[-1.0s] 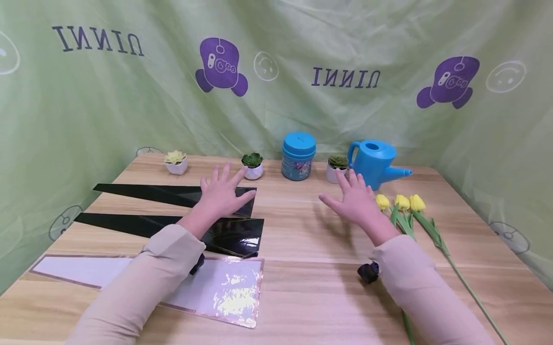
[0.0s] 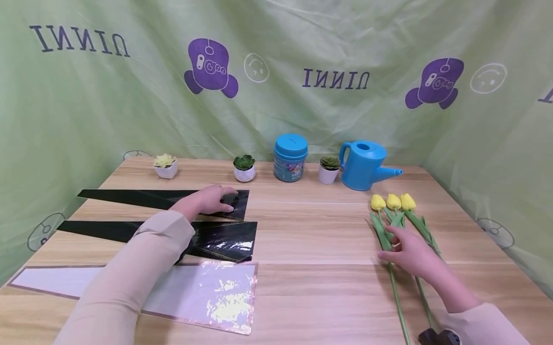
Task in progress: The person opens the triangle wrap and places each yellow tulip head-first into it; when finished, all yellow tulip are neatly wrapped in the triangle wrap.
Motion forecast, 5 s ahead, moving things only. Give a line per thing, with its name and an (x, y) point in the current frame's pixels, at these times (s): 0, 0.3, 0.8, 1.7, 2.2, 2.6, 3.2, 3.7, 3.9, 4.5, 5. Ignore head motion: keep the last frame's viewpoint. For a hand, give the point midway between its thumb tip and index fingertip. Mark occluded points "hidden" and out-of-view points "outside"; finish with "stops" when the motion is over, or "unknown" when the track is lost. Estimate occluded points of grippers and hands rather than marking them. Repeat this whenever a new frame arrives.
yellow tulip: (390, 262) (389, 255) (390, 254) (362, 194) (336, 189) (315, 190) (298, 194) (294, 199) (292, 201) (295, 201) (297, 202)
black triangular flower wrap: (171, 199) (171, 199) (171, 199) (173, 201) (175, 201) (176, 202) (174, 203) (175, 202) (176, 203) (177, 203) (186, 201)
right hand: (384, 242) (387, 246) (391, 244) (361, 192) (334, 188) (314, 189) (296, 193) (284, 203) (287, 197) (306, 193) (312, 200)

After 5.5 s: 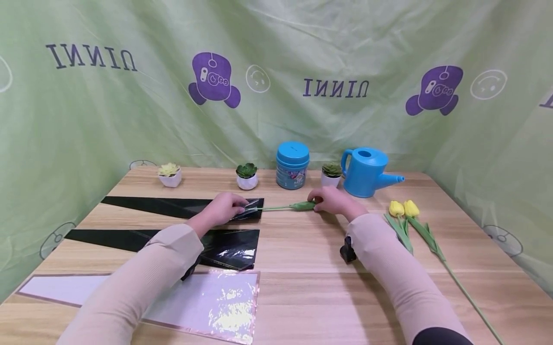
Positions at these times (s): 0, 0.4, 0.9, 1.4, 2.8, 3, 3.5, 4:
yellow tulip: (295, 207) (282, 204) (266, 206) (257, 208) (248, 212) (248, 211) (241, 208) (231, 207)
right hand: (311, 206) (299, 205) (283, 208) (274, 208) (271, 206) (277, 208) (279, 211) (268, 213)

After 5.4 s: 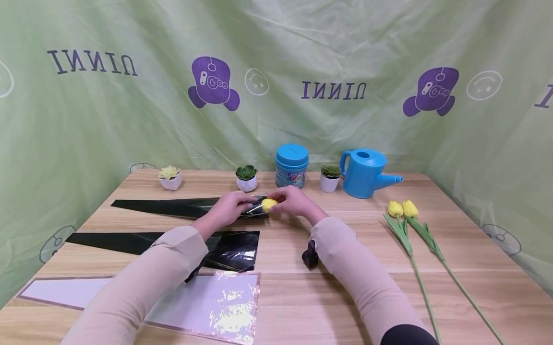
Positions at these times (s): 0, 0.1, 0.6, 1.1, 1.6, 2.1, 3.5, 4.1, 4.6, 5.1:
yellow tulip: (220, 208) (220, 208) (216, 207) (213, 205) (206, 204) (205, 204) stops
yellow tulip: (410, 253) (410, 253) (410, 253) (410, 253) (410, 253) (410, 253) (412, 254) (410, 255) (400, 232) (382, 225)
black triangular flower wrap: (171, 245) (171, 245) (171, 245) (171, 245) (171, 245) (171, 245) (169, 242) (169, 241) (170, 237) (176, 234)
left hand: (254, 204) (254, 204) (254, 204) (257, 200) (258, 199) (256, 204) (238, 244) (239, 243) (240, 240) (244, 238)
right hand: (268, 205) (267, 203) (266, 197) (264, 201) (259, 201) (292, 195) (417, 260) (413, 263) (400, 240) (381, 230)

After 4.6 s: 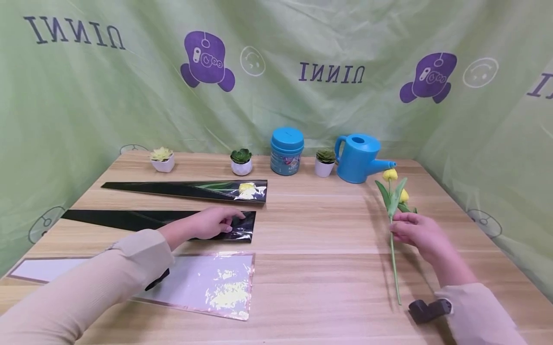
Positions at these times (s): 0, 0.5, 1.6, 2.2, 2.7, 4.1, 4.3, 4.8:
yellow tulip: (391, 218) (375, 212) (333, 201) (309, 207) (298, 214) (297, 222) stops
black triangular flower wrap: (166, 221) (171, 218) (179, 219) (186, 215) (190, 214) (183, 215) stops
left hand: (236, 224) (240, 222) (246, 220) (253, 213) (255, 211) (249, 216) stops
right hand: (391, 226) (374, 216) (323, 203) (300, 210) (282, 224) (316, 219) stops

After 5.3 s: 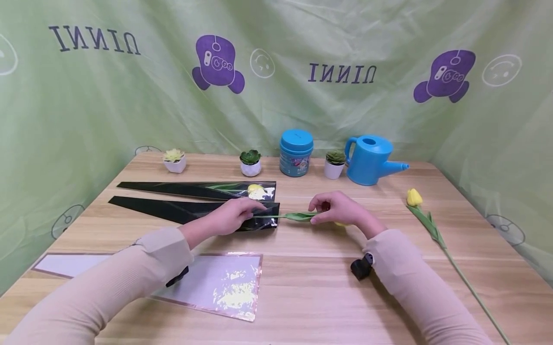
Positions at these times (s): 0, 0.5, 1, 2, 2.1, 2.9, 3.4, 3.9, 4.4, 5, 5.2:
yellow tulip: (289, 217) (274, 217) (263, 216) (259, 222) (259, 222) (252, 219) (239, 217) (235, 219) stops
right hand: (311, 218) (297, 217) (287, 218) (294, 229) (296, 229) (287, 224) (275, 221) (273, 222) (285, 217) (291, 224) (291, 223)

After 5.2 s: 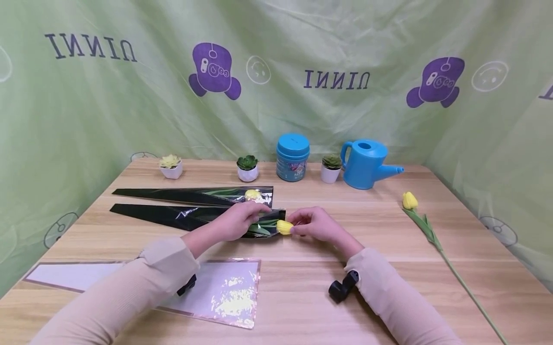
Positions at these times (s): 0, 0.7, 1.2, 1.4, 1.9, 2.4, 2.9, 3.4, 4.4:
yellow tulip: (232, 223) (217, 222) (206, 221) (202, 221) (199, 219) (192, 219) (187, 218) stops
black triangular flower wrap: (200, 218) (201, 220) (197, 220) (196, 220) (195, 219) (190, 219) stops
left hand: (264, 216) (266, 219) (262, 217) (259, 217) (258, 215) (252, 216) (250, 223) (247, 252) (239, 286)
right hand: (288, 227) (274, 224) (263, 224) (259, 224) (263, 221) (324, 212) (409, 219) (447, 247) (444, 255)

